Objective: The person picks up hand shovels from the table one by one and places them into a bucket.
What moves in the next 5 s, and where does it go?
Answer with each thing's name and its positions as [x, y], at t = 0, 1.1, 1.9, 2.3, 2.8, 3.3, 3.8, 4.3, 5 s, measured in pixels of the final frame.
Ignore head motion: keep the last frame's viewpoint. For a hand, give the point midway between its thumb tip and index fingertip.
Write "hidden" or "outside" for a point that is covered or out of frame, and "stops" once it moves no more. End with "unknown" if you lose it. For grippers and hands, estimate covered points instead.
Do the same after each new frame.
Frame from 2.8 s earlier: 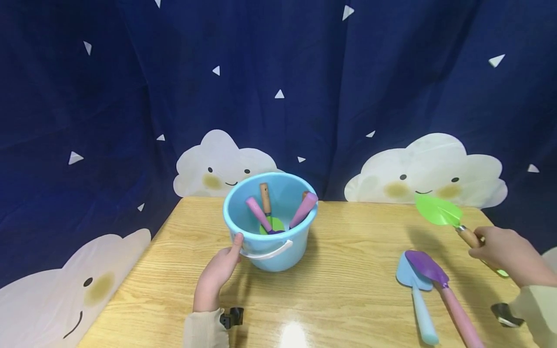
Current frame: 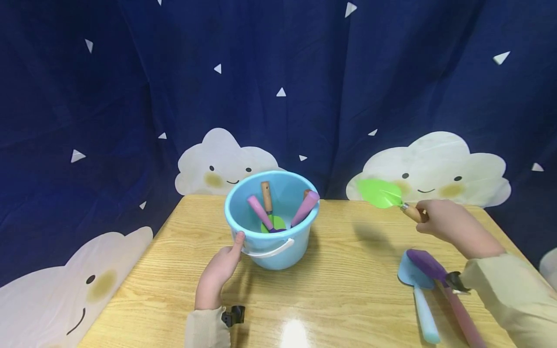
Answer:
wide green shovel with wooden handle: [394, 201] [354, 186] [319, 184] [302, 193] [289, 208] [281, 223] [281, 223] [282, 223] [293, 221]
right hand: [421, 224] [389, 204] [360, 197] [340, 203] [319, 205] [296, 214] [285, 220] [291, 218] [306, 206]

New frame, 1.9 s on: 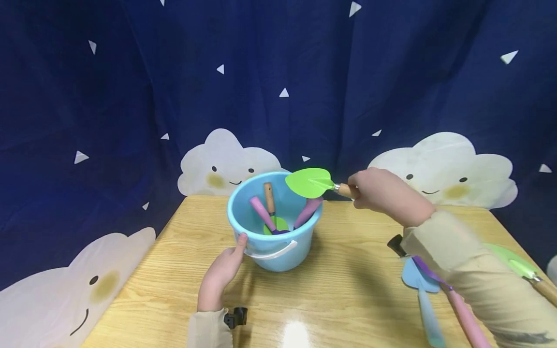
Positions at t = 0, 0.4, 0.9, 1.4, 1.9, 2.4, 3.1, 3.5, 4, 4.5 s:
wide green shovel with wooden handle: [323, 186] [306, 195] [293, 210] [284, 225] [284, 225] [285, 224] [296, 223] stops
right hand: [364, 199] [344, 205] [322, 207] [300, 216] [288, 222] [294, 220] [310, 207] [324, 203] [353, 203] [377, 207]

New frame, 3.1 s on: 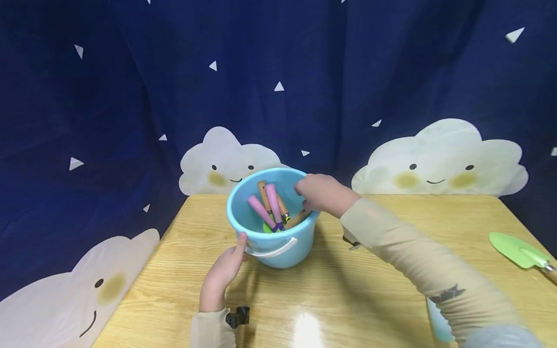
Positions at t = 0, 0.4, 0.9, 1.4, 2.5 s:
right hand: [308, 204] [322, 199] [352, 199] [378, 202] [438, 215]

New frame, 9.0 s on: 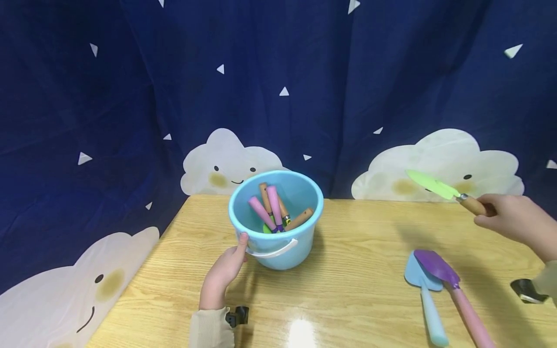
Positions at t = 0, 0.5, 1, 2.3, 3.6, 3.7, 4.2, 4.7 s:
narrow light green shovel with wooden handle: [449, 192] [422, 181] [388, 179] [327, 193] [292, 221] [289, 223] stops
right hand: [478, 214] [453, 199] [425, 193] [370, 194] [313, 212] [308, 214] [302, 215] [319, 205]

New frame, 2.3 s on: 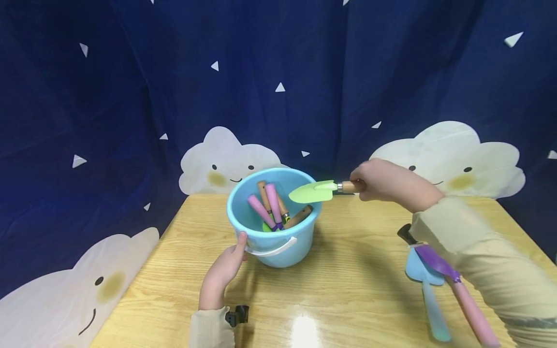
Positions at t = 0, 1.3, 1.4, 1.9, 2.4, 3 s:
narrow light green shovel with wooden handle: [326, 190] [291, 219] [288, 221] stops
right hand: [368, 190] [311, 210] [307, 212] [301, 213] [318, 203] [369, 210]

